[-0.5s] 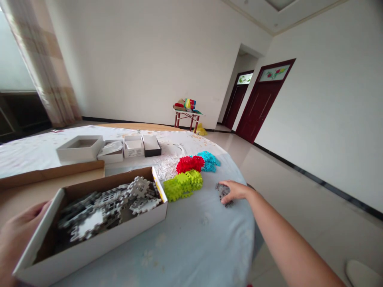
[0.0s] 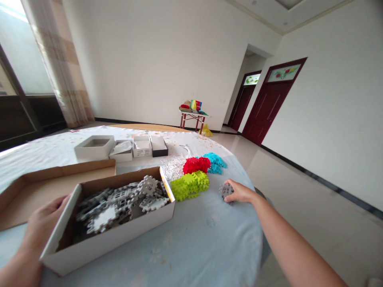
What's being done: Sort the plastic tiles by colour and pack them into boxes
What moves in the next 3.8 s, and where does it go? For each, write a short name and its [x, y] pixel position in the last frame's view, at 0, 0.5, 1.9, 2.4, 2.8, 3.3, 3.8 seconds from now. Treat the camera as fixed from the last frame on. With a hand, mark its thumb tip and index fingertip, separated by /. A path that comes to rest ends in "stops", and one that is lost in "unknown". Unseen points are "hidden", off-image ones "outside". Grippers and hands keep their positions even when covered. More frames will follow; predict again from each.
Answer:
bunch of grey tiles: [226, 191] [190, 168] [113, 188] hidden hidden hidden hidden
right hand: [227, 202]/[224, 188] [187, 179]/[189, 163] [126, 178]/[121, 173] [115, 182]/[113, 178] [154, 176]/[152, 173] [158, 205]/[157, 201] [157, 182]/[153, 179]

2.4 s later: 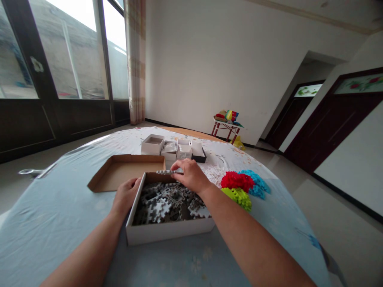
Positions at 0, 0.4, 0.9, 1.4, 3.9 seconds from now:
large white cardboard box: [171, 207] [171, 207] [171, 207] [174, 209] [176, 223]
yellow and white cardboard lid: [127, 171] [127, 171] [127, 171] [127, 171] [176, 184]
right hand: [172, 177]/[171, 173] [204, 181]/[201, 177] [208, 212]/[205, 206] [208, 188]/[203, 184] [224, 199]/[223, 182]

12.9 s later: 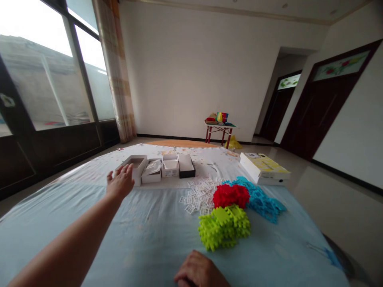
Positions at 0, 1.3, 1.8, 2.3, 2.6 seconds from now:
shallow white box: [133, 167] [146, 242] [155, 257] [156, 265] [156, 267]
left hand: [131, 173]/[132, 165] [117, 276]/[110, 233] outside/[131, 229] [138, 233]/[143, 226] [135, 235]/[141, 226]
right hand: [180, 283]/outside [187, 285]/outside [223, 239]/[215, 236] [215, 246]/[210, 225] [213, 254]/[206, 224]

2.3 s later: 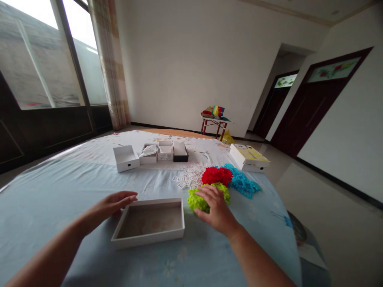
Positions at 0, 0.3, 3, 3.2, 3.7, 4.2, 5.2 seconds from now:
bunch of lime green tiles: [197, 200] [197, 200] [197, 200] [197, 200] [198, 201] [197, 203] [141, 220]
right hand: [198, 208]/[196, 194] [197, 215]/[193, 194] [205, 226]/[201, 219] [208, 244]/[201, 217] [201, 211]/[193, 193] [201, 216]/[184, 192] [139, 239]/[126, 201]

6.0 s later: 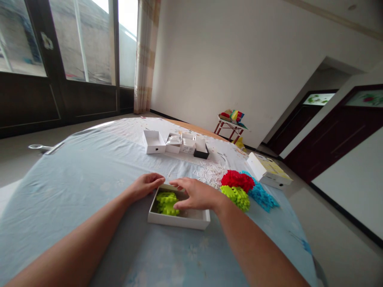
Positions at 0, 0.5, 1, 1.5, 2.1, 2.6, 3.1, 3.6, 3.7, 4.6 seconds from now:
bunch of lime green tiles: [168, 203] [167, 205] [162, 205] [160, 206] [161, 207] [157, 211] stops
small stack of lime green tiles: [216, 200] [216, 200] [216, 200] [216, 200] [216, 200] [216, 200] [216, 200] [213, 196] [215, 196] [168, 203]
left hand: [165, 180]/[166, 183] [167, 193]/[168, 184] [165, 202]/[169, 185] [167, 197]/[170, 185] [164, 200]/[169, 184] [164, 200]/[169, 186] [167, 189]/[170, 184] stops
right hand: [175, 212]/[167, 185] [174, 218]/[170, 196] [174, 212]/[172, 194] [169, 214]/[166, 199] [168, 208]/[167, 198] [163, 212]/[159, 200] [216, 200]/[208, 185] [215, 205]/[208, 190] [217, 203]/[209, 188] [169, 219]/[161, 182]

